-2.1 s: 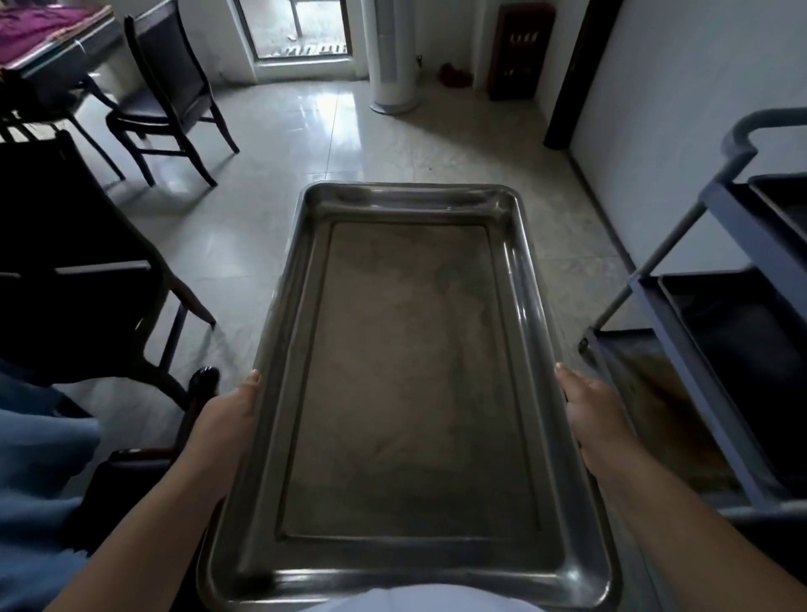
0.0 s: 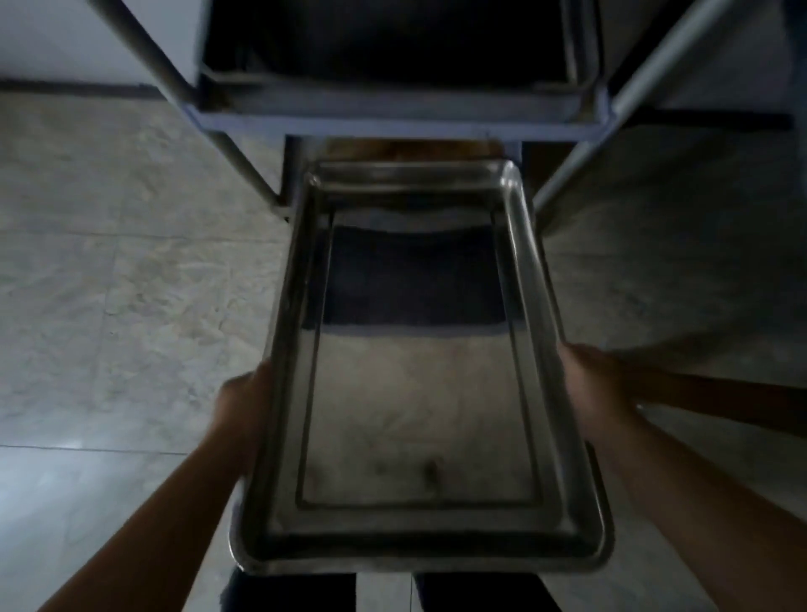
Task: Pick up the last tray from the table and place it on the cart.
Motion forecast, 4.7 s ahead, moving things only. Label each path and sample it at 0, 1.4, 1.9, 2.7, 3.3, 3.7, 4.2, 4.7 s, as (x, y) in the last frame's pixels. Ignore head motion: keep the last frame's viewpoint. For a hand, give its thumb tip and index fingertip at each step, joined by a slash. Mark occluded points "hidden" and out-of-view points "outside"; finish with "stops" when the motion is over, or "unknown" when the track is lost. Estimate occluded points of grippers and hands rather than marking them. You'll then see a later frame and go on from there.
shiny steel tray: (416, 353) (393, 189) (387, 192) (377, 192) (377, 172) (388, 156) (386, 140) (383, 130)
right hand: (555, 341)/(553, 360) (470, 180)/(472, 187) (475, 216)/(499, 211) (480, 228)/(474, 236) (472, 233)/(469, 245) (495, 216)/(490, 223) (451, 200)/(454, 200) (438, 187)/(449, 184)

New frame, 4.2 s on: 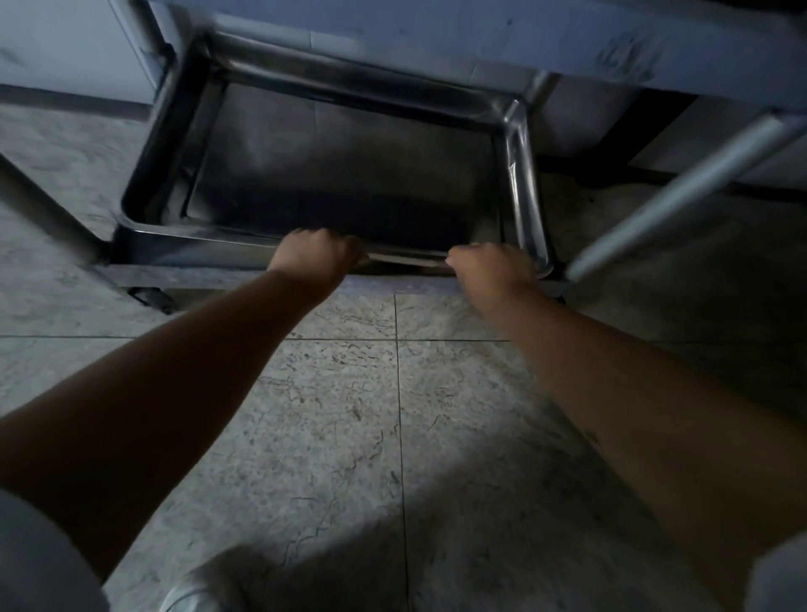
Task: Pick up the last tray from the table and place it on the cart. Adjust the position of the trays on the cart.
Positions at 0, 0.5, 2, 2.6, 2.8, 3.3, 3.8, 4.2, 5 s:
shiny steel tray: (343, 162) (336, 148) (371, 141) stops
left hand: (358, 254)/(351, 254) (364, 237)/(357, 237) unknown
right hand: (455, 265)/(457, 267) (431, 245)/(445, 242) unknown

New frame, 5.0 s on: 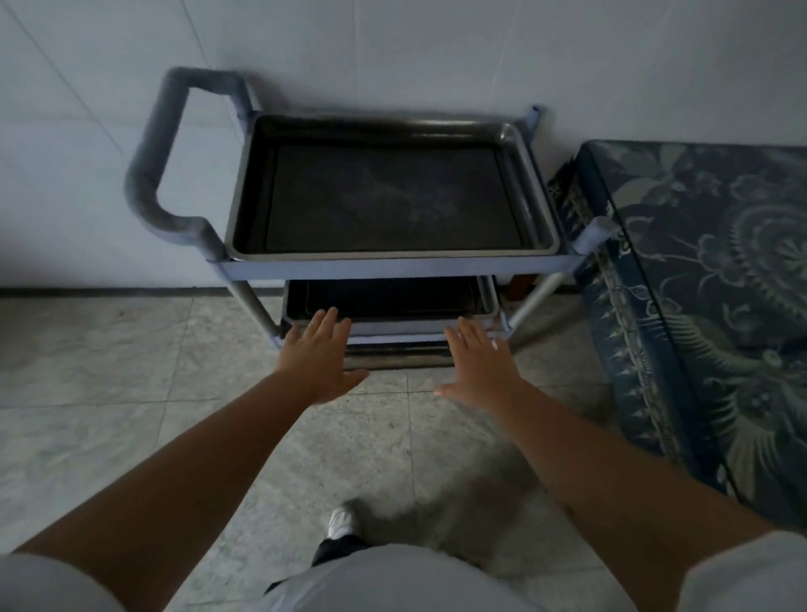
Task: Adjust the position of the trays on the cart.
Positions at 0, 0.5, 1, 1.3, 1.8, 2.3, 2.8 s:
shiny steel tray: (397, 351) (397, 351) (397, 351) (397, 351) (397, 351) (397, 351) (377, 333)
dark steel tray: (391, 298) (391, 298) (390, 282) (391, 292) (391, 293) (384, 298) hidden
left hand: (369, 366)/(347, 311) (375, 361)/(355, 312) (359, 340)/(352, 315) (359, 340)/(349, 327) (359, 340)/(349, 333) (358, 380)/(357, 351) (360, 373)/(358, 351)
right hand: (433, 387)/(449, 322) (423, 372)/(422, 331) (407, 340)/(411, 317) (407, 337)/(411, 330) (408, 335)/(409, 329) (391, 386)/(389, 363) (396, 372)/(400, 356)

